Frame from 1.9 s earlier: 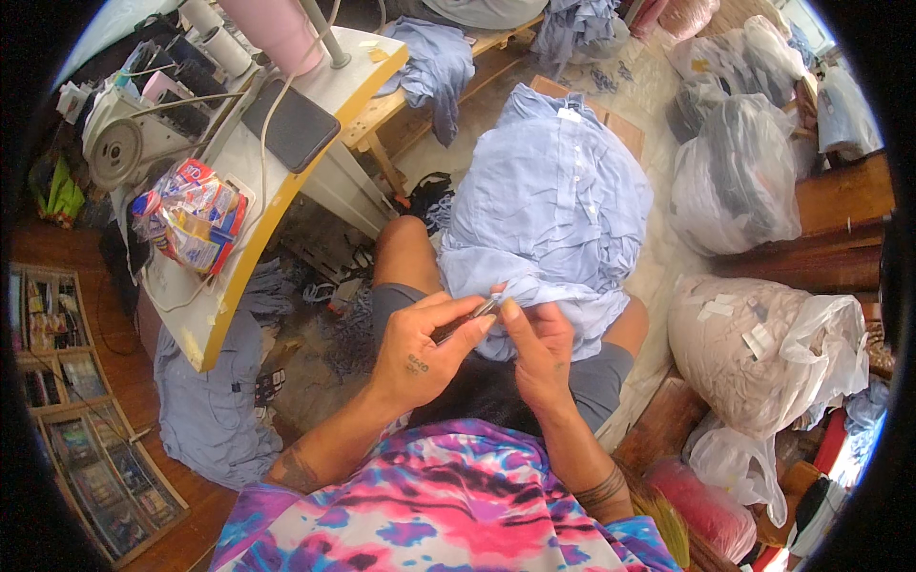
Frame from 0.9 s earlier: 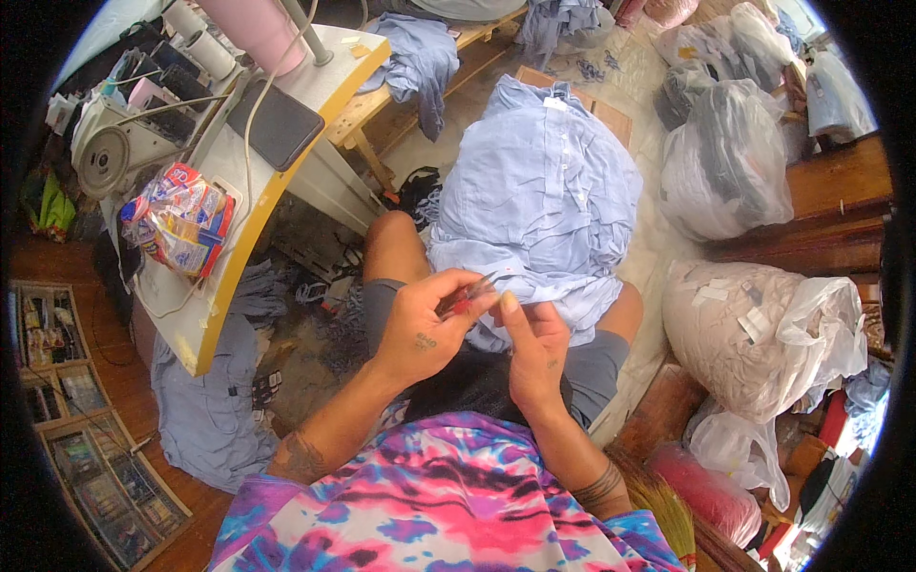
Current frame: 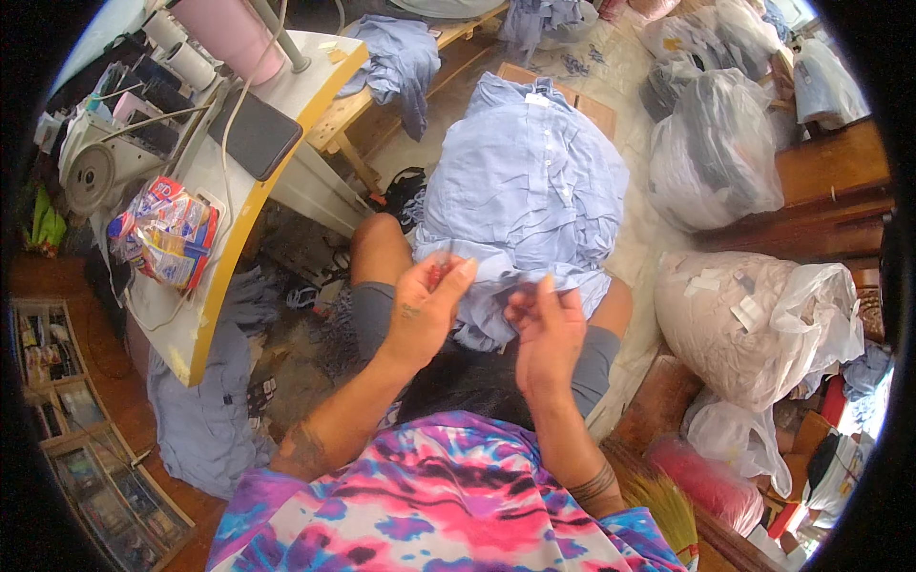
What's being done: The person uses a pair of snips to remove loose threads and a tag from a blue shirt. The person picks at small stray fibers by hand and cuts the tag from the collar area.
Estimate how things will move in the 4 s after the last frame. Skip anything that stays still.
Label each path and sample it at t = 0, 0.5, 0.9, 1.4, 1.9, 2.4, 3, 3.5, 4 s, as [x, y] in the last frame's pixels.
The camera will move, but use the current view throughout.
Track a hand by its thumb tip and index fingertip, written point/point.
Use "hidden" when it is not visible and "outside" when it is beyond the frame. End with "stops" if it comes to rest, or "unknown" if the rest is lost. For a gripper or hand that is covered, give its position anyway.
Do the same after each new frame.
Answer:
metal thread snips: [444, 266] [486, 295] [473, 293] [480, 303] [475, 315] [466, 318] [464, 316] [464, 309] [463, 300]
left hand: [475, 272]/[471, 283] [510, 300]/[499, 293] [497, 291]/[497, 300] [481, 308]/[501, 319] [487, 327]/[482, 297] [483, 328]/[479, 299] [481, 327]/[478, 304] [479, 318]/[479, 303] [486, 303]/[480, 285]
right hand: [541, 279]/[530, 280] [536, 276]/[529, 293] [515, 299]/[497, 316] [522, 289]/[516, 298] [516, 300]/[507, 301] [510, 302]/[502, 304] [510, 299]/[500, 300] [506, 298]/[496, 303] [505, 299]/[495, 308]

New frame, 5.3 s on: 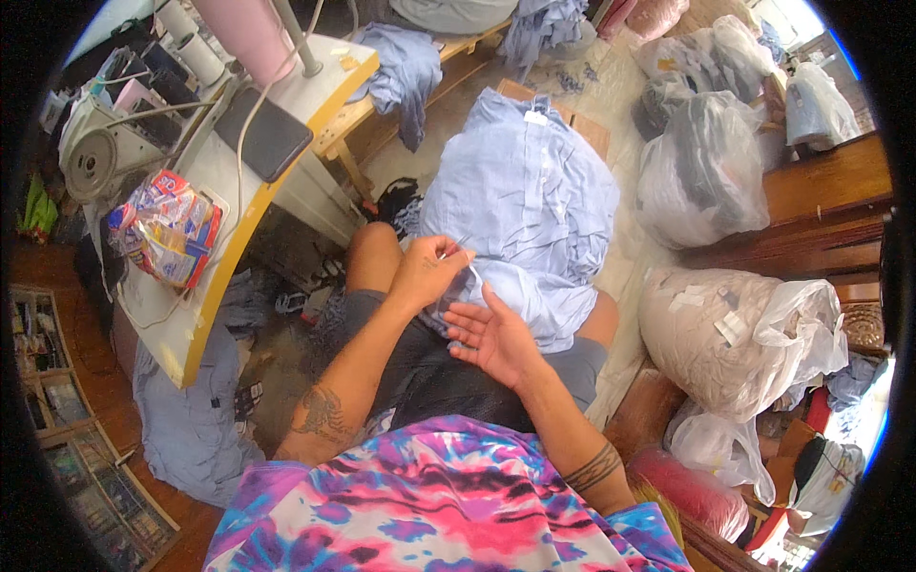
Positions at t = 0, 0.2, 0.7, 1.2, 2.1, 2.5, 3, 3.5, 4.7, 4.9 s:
metal thread snips: [448, 252] [471, 235] [515, 248] [482, 321] [490, 333] [488, 334] [488, 329] [491, 327] [491, 332] [488, 335]
light blue shirt: [518, 293] [524, 274] [525, 228] [515, 261] [509, 261] [508, 261] [505, 262] stops
left hand: [473, 252]/[457, 264] [495, 236]/[486, 246] [536, 255]/[529, 272] [481, 304]/[504, 323] [485, 323]/[512, 337] [483, 323]/[510, 338] [485, 324]/[507, 341] [479, 323]/[505, 339] [480, 333]/[495, 341] [476, 333]/[491, 341]
right hand: [493, 286]/[456, 308] [520, 242]/[486, 245] [554, 264]/[541, 254] [531, 308]/[514, 309] [521, 308]/[510, 307] [518, 308]/[506, 306] [513, 311]/[509, 296] [505, 315]/[508, 296] [509, 327]/[504, 307] [511, 326]/[506, 304]

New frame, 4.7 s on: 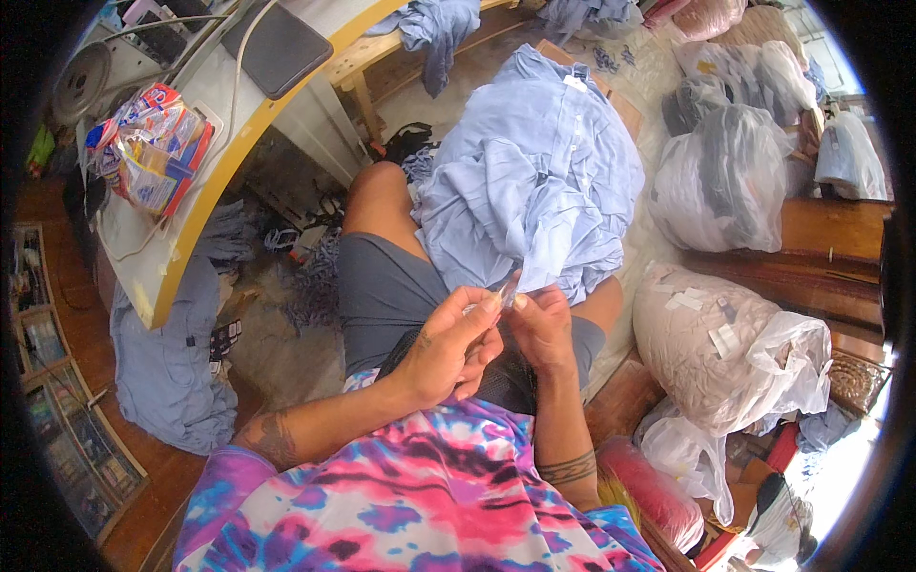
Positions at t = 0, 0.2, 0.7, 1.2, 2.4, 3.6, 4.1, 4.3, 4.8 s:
metal thread snips: [498, 300] [495, 304] [494, 310] [478, 308] [480, 326] [472, 315] [476, 300] [475, 290] [475, 278]
left hand: [486, 300]/[500, 311] [482, 299]/[496, 310] [484, 294]/[497, 308] [484, 289]/[497, 286] [478, 297]/[498, 295] [469, 284]/[494, 285] [472, 268]/[491, 281] [476, 260]/[483, 277] [479, 245]/[491, 262]
right hand: [516, 297]/[513, 274] [518, 297]/[515, 271] [514, 300]/[510, 273] [513, 295]/[501, 279] [507, 312]/[498, 309] [499, 331]/[491, 321] [494, 348]/[491, 334] [490, 357]/[488, 345] [502, 368]/[499, 360]

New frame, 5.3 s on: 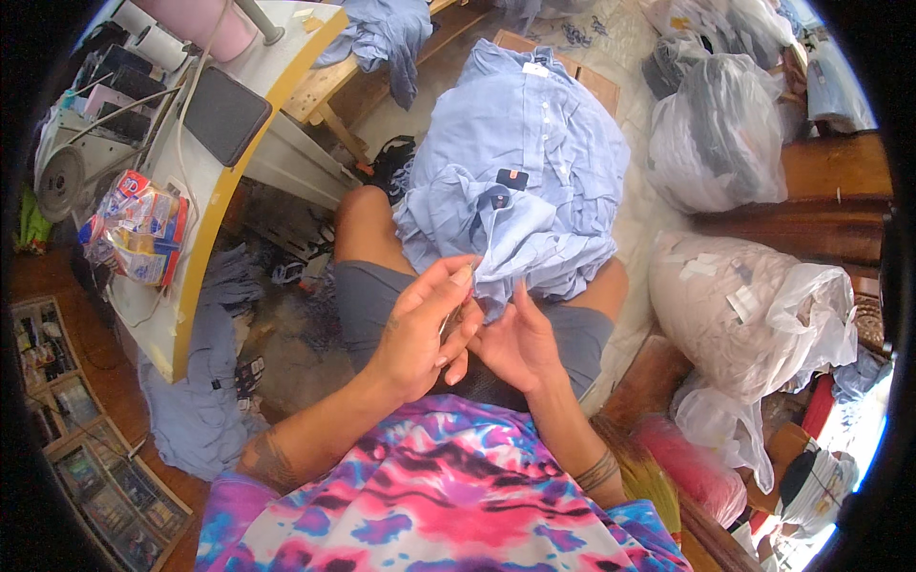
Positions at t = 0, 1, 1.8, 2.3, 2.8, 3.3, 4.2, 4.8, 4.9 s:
metal thread snips: [457, 306] [443, 320] [459, 318] [459, 318] [458, 317] [456, 314] [459, 295] [451, 298] [453, 299]
left hand: [456, 271]/[479, 266] [444, 280]/[470, 297] [456, 282]/[482, 303] [455, 282]/[482, 306] [454, 281]/[480, 305] [452, 277]/[475, 300] stops
right hand: [520, 281]/[482, 277] [499, 274]/[487, 276] [495, 279]/[482, 276] [493, 282]/[484, 281] [492, 280]/[483, 280] [484, 282]/[479, 277] [484, 285]/[480, 277] [489, 270]/[481, 263] [491, 269]/[483, 264]

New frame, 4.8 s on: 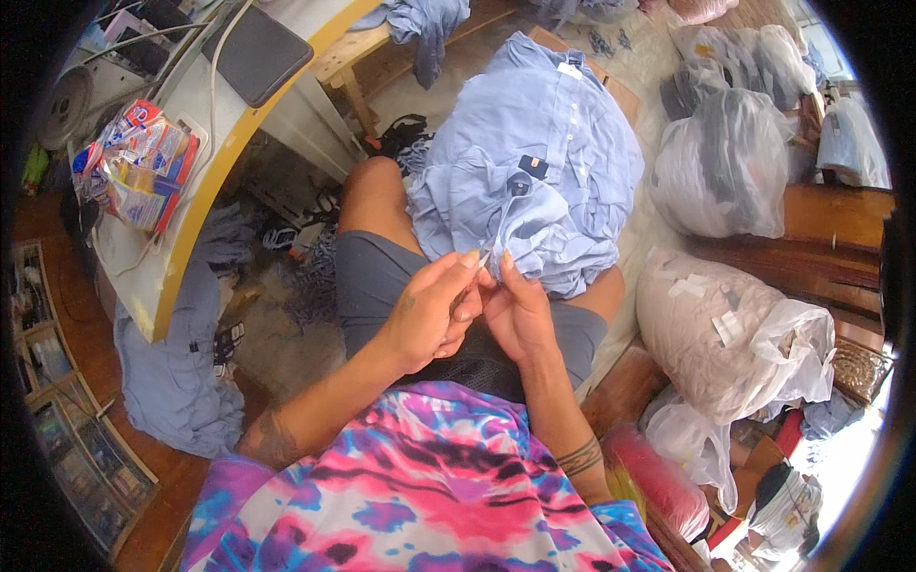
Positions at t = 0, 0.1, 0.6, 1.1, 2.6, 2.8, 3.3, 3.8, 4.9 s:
metal thread snips: [469, 280] [471, 282] [469, 283] [467, 283] [459, 272] [470, 271] [466, 238] [479, 281] [458, 273]
light blue shirt: [512, 226] [515, 226] [513, 226] [512, 226] [514, 232] [515, 231] [525, 235] [533, 221] [509, 222]
left hand: [467, 254]/[486, 283] [470, 251]/[487, 283] [470, 251]/[486, 285] [468, 250]/[487, 281] [463, 242]/[481, 247] [473, 241]/[490, 248] [472, 208]/[489, 220] [493, 247]/[513, 251] [451, 246]/[472, 258]
right hand: [508, 258]/[498, 250] [509, 258]/[500, 251] [506, 256]/[498, 251] [504, 258]/[499, 250] [488, 285]/[483, 278] [492, 291]/[489, 279] [503, 317]/[503, 314] [548, 243]/[553, 215] [474, 275]/[497, 247]

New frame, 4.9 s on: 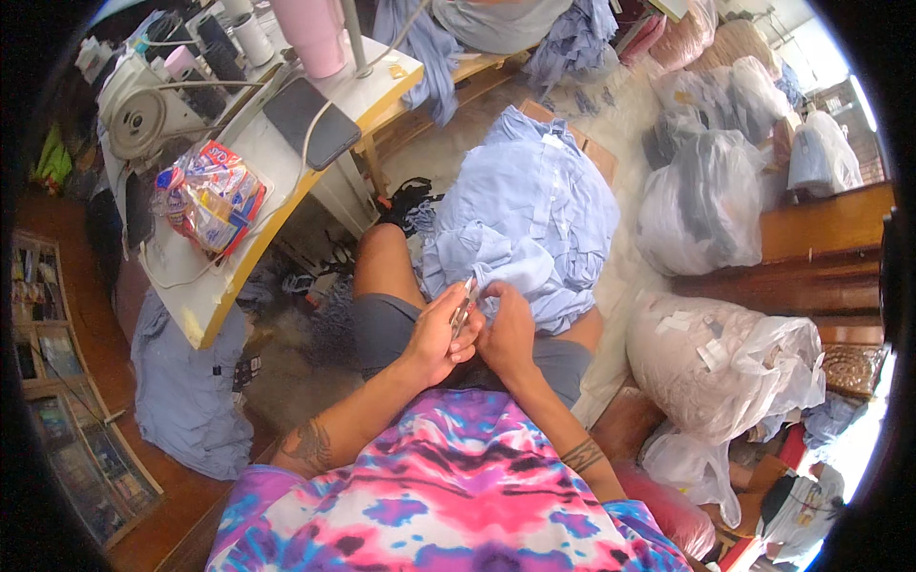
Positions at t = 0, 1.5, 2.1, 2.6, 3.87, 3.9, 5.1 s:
metal thread snips: [462, 307] [426, 302] [605, 131] [533, 232] [493, 301] [492, 300] [481, 290]
light blue shirt: [501, 269] [487, 278] [555, 247] [551, 221] [536, 233] stops
left hand: [457, 287]/[473, 296] [432, 301]/[437, 298] [615, 144]/[619, 135] [542, 242]/[550, 229] [499, 307]/[502, 299] [498, 305]/[501, 299] [489, 292]/[489, 289]
right hand: [474, 311]/[492, 289] [444, 324]/[448, 311] [612, 187]/[602, 192] [595, 251]/[599, 245] [516, 290]/[502, 295] [515, 289]/[501, 294] [501, 291]/[496, 296]

